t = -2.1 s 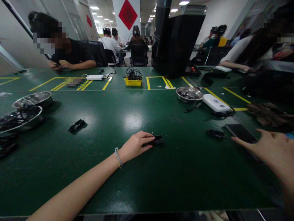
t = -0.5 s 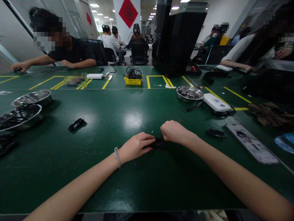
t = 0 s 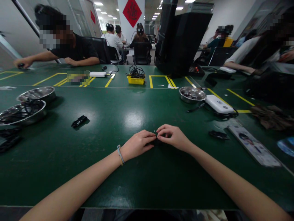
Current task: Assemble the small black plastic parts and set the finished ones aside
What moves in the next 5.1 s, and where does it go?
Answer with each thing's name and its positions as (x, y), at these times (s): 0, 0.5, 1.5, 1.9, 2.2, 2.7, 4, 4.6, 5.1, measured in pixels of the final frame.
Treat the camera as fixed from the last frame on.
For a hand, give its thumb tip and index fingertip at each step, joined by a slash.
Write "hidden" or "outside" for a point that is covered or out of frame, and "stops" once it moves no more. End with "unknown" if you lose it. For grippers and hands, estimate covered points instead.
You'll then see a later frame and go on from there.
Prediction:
small black plastic part: (155, 140) (155, 141) (156, 142) (156, 141) (155, 141) (156, 141) (86, 132) (83, 130) (83, 130)
left hand: (153, 145)/(158, 139) (153, 145)/(158, 139) (153, 146)/(157, 140) (153, 147)/(157, 140) (153, 147)/(157, 140) (153, 147)/(157, 141) (83, 140)/(87, 133) (147, 134)/(150, 126) (203, 152)/(213, 141)
right hand: (159, 138)/(158, 139) (157, 141)/(155, 142) (155, 131)/(154, 130) (160, 130)/(159, 131) (161, 140)/(160, 142) (160, 141)/(158, 143) (104, 137)/(97, 130) (209, 145)/(202, 143) (264, 152)/(264, 148)

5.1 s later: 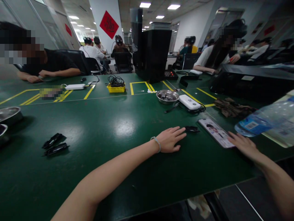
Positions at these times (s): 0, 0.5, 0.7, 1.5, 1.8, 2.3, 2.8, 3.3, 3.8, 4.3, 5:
small black plastic part: (192, 129) (189, 129) (182, 131) (138, 139) (132, 137) (134, 139) stops
smartphone: (216, 133) (217, 132) (218, 133) (214, 133) (214, 133) (214, 133) (220, 134) (220, 134) (197, 138) (180, 139) (180, 139)
left hand: (181, 147)/(187, 135) (190, 146)/(191, 131) (183, 147)/(184, 133) (133, 148)/(139, 142) (129, 141)/(131, 132) (131, 142)/(131, 134) stops
right hand: (228, 137)/(229, 134) (227, 137)/(227, 133) (230, 136)/(230, 132) (138, 146)/(135, 137) (136, 144)/(133, 132) (139, 145)/(135, 134) (223, 142)/(230, 134) (221, 146)/(227, 139) (199, 151)/(208, 136) (185, 146)/(186, 131) (178, 127)/(174, 122)

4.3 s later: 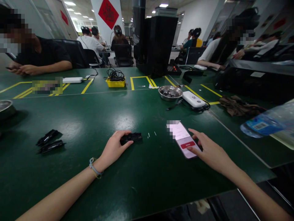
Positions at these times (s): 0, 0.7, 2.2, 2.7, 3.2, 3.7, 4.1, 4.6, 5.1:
small black plastic part: (131, 138) (132, 138) (132, 138) (132, 138) (132, 138) (133, 139) (135, 142) (135, 143) (137, 145)
smartphone: (183, 139) (183, 139) (183, 138) (183, 138) (182, 138) (209, 127) stops
left hand: (131, 141)/(131, 133) (131, 141)/(132, 133) (131, 141)/(132, 133) (132, 141)/(133, 133) (132, 142)/(133, 133) (133, 143)/(134, 134) (135, 147)/(135, 139) (136, 149)/(136, 140) (135, 150)/(138, 141)
right hand: (187, 146)/(189, 130) (181, 126)/(176, 120) (186, 132)/(177, 120) (186, 132)/(180, 119) (180, 149)/(195, 127) (206, 132)/(224, 118) (174, 133)/(173, 128) (159, 133)/(159, 134) (152, 137)/(152, 138)

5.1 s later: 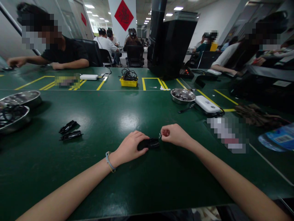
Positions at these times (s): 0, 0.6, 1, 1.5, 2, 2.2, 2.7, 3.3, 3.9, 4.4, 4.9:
right hand: (164, 137)/(163, 138) (154, 141)/(153, 142) (151, 144)/(150, 145) (151, 145)/(150, 146) (154, 143)/(153, 145) (161, 132)/(160, 132) (161, 136)/(159, 136) (169, 144)/(168, 144) (153, 145)/(152, 147) (153, 147)/(153, 148) (156, 142)/(155, 144)

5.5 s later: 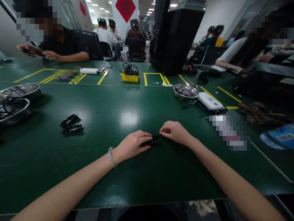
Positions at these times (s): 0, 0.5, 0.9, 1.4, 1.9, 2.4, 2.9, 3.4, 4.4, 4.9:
small black plastic part: (152, 141) (151, 139) (151, 137) (151, 137) (151, 136) (148, 135) (98, 141) (59, 143) (68, 140) (68, 140)
small black plastic part: (69, 120) (69, 120) (69, 120) (69, 120) (69, 120) (69, 120) (69, 120) (69, 120) (143, 125) (151, 131)
left hand: (149, 146)/(154, 139) (149, 145)/(153, 138) (148, 144)/(152, 137) (148, 144)/(152, 137) (148, 143)/(152, 136) (145, 141)/(149, 135) (95, 151)/(100, 140) (64, 148)/(66, 133) (144, 146)/(145, 126) (147, 135)/(152, 130)
right hand: (161, 134)/(161, 135) (157, 134)/(157, 136) (155, 137)/(154, 139) (155, 139)/(153, 140) (155, 142)/(152, 139) (152, 139)/(149, 137) (103, 144)/(101, 142) (97, 146)/(90, 141) (154, 134)/(151, 125) (155, 136)/(152, 127)

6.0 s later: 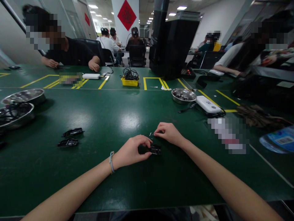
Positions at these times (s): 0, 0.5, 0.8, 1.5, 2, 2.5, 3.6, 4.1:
left hand: (149, 153)/(150, 149) (147, 152)/(151, 143) (148, 151)/(152, 142) (147, 150)/(153, 142) (148, 150)/(153, 144) stops
right hand: (155, 135)/(155, 135) (159, 141)/(159, 140) (152, 145)/(151, 146) (150, 146)/(150, 147) (152, 143)/(152, 144) (151, 134)/(151, 135) (153, 145)/(153, 147) (153, 147)/(153, 148)

